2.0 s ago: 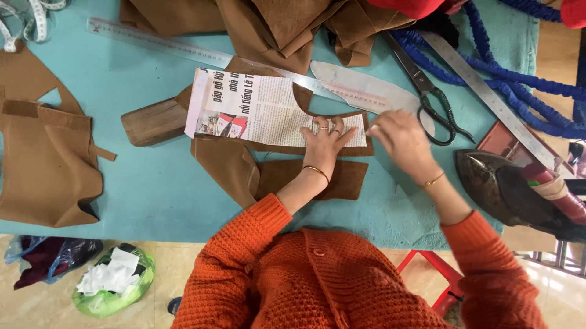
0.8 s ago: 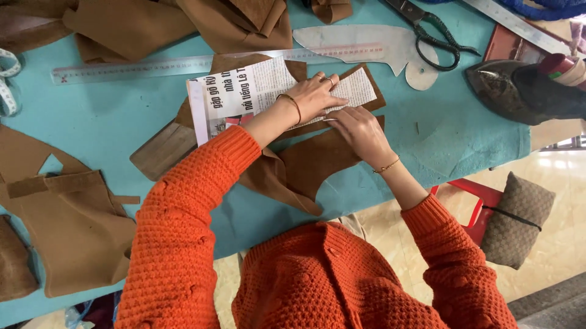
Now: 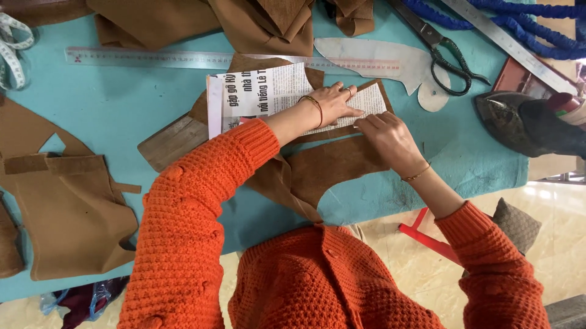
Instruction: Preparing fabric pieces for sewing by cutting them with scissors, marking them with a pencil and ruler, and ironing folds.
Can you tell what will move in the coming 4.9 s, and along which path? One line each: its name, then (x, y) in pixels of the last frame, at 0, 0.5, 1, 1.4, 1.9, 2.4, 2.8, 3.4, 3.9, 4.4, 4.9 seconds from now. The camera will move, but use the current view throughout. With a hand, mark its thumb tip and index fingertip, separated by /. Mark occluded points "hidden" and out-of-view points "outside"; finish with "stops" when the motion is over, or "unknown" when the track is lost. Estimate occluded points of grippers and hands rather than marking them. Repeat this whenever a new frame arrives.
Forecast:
white tailor's chalk: (355, 127) (349, 128) (370, 125) (376, 122) (383, 118) (389, 110) (395, 105) (395, 94) (381, 84) (377, 76) (405, 136)
left hand: (333, 123)/(359, 114) (366, 117)/(358, 94) (375, 116)/(354, 93) (376, 119)/(352, 93) (379, 112)/(354, 93) (372, 119)/(352, 96) (374, 112)/(352, 94) (380, 111)/(355, 93) (377, 110)/(363, 94) (371, 107)/(367, 95) (351, 108)/(368, 99)
right hand: (360, 125)/(362, 127) (356, 125)/(357, 128) (378, 121)/(377, 125) (380, 118)/(378, 122) (388, 115)/(390, 118) (403, 109)/(405, 108) (394, 109)/(398, 109) (397, 98)/(398, 101) (382, 90)/(385, 91) (377, 82)/(380, 83) (406, 136)/(412, 136)

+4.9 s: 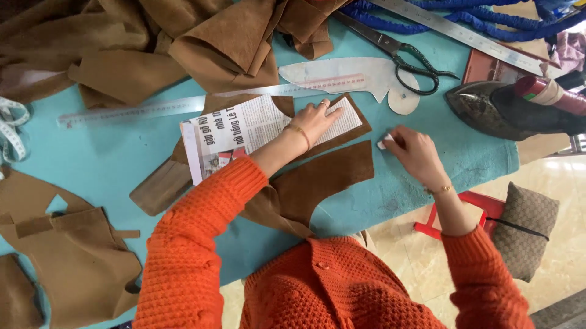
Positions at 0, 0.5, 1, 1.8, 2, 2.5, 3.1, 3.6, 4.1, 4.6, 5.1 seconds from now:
newspaper pattern piece: (256, 128) (256, 128) (256, 128) (253, 124) (255, 136) (312, 197) (294, 197) (291, 198) (293, 196) (295, 196) (264, 225)
white tailor's chalk: (385, 142) (405, 149) stops
curved brown fabric piece: (297, 190) (297, 190) (299, 193) (299, 249) stops
left hand: (327, 124)/(342, 112) (299, 181)/(302, 167) (307, 211)/(299, 203) (288, 148)/(289, 147) (298, 158)/(300, 155) (302, 204)/(296, 192) (347, 204)/(339, 179) (347, 202)/(332, 176) (321, 189)/(303, 168) (314, 187)/(306, 171) (299, 175)/(299, 178)
right hand: (384, 142)/(390, 142) (373, 180)/(380, 155) (361, 177)/(373, 157) (350, 143)/(335, 117) (351, 128)/(341, 125) (362, 182)/(356, 158) (361, 168)/(361, 148) (360, 165)/(360, 146) (360, 165)/(359, 155) (371, 178)/(371, 180) (407, 96)/(412, 82)

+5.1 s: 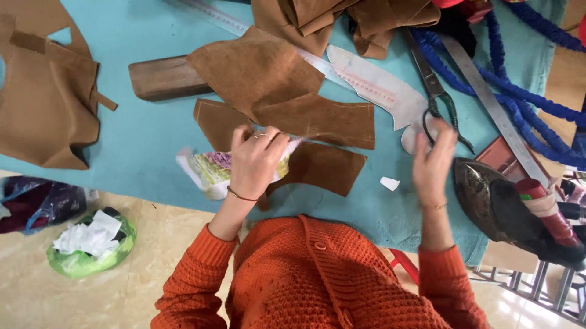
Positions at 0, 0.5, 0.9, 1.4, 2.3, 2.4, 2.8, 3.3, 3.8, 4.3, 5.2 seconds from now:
newspaper pattern piece: (229, 169) (274, 142) (245, 139) (258, 148) (319, 108) (308, 94) (308, 68) (307, 72) (309, 72) (311, 73) (312, 76)
large black tailor's scissors: (433, 87) (431, 88) (418, 107) (420, 175) (390, 192) (381, 196) (357, 203) (353, 197) stops
left hand: (286, 138)/(285, 140) (274, 133)/(280, 143) (244, 136)/(258, 131) (265, 142)/(283, 128) (295, 105)/(296, 91) (295, 101)/(294, 81) (289, 86)/(321, 63) (297, 91)/(318, 70) (302, 95)/(321, 75) (301, 96)/(321, 73) (301, 95)/(321, 87)
right hand: (421, 132)/(432, 122) (435, 133)/(454, 108) (419, 154)/(441, 132) (414, 210)/(425, 179) (396, 235)/(371, 191) (388, 236)/(363, 194) (368, 234)/(343, 195) (366, 227)/(341, 202) (360, 219)/(342, 188) (361, 220)/(346, 181) (362, 224)/(342, 203)

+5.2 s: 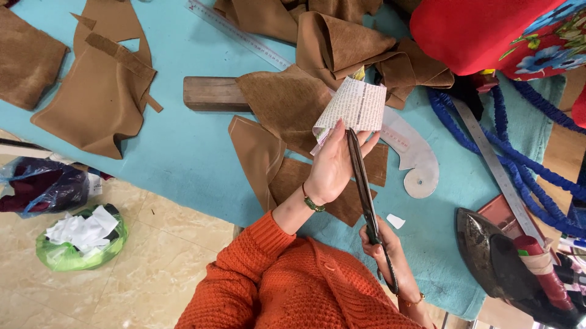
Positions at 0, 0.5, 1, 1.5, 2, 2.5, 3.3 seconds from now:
newspaper pattern piece: (353, 108) (353, 108) (354, 107) (356, 104) (352, 96) (360, 95) (364, 95)
left hand: (340, 122)/(358, 119) (340, 121)/(361, 119) (340, 121)/(357, 121) (343, 122)/(349, 123) (349, 117)/(354, 117) (361, 116)/(378, 116) (368, 118)/(378, 116)
right hand: (377, 245)/(357, 226) (377, 245)/(356, 229) (375, 244)/(359, 235) (384, 241)/(360, 224) (384, 240)/(365, 240) stops

